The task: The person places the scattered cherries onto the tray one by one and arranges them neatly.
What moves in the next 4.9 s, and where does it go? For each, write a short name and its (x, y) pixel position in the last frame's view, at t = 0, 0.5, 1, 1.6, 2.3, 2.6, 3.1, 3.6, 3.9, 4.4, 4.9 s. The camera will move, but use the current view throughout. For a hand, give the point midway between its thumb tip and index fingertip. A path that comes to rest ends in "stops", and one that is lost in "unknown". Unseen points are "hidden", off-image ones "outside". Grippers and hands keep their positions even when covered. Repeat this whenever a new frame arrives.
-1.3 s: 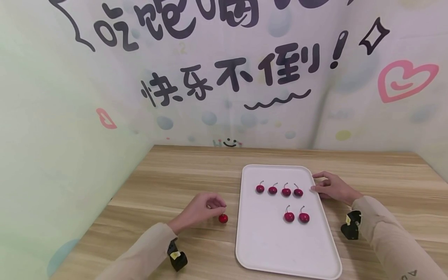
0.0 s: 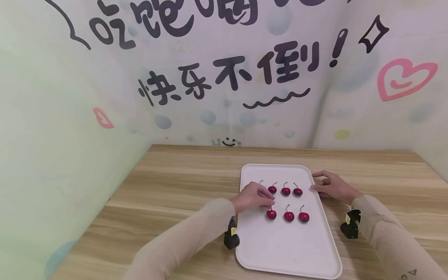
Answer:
left hand: (273, 201) (274, 205) (273, 206) (273, 206) (272, 206) (268, 200) (249, 200) (224, 202) (215, 209) (210, 213) (207, 212)

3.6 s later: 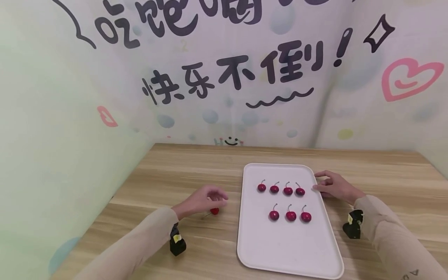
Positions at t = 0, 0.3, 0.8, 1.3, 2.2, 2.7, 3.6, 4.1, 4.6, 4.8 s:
red cherry with stem: (215, 210) (215, 210) (214, 211) (214, 211) (214, 207) (220, 206) (223, 205) (239, 204) (255, 214) (261, 214)
left hand: (226, 201) (218, 207) (213, 211) (209, 211) (209, 208) (215, 200) (221, 195) (234, 193) (253, 201) (257, 203)

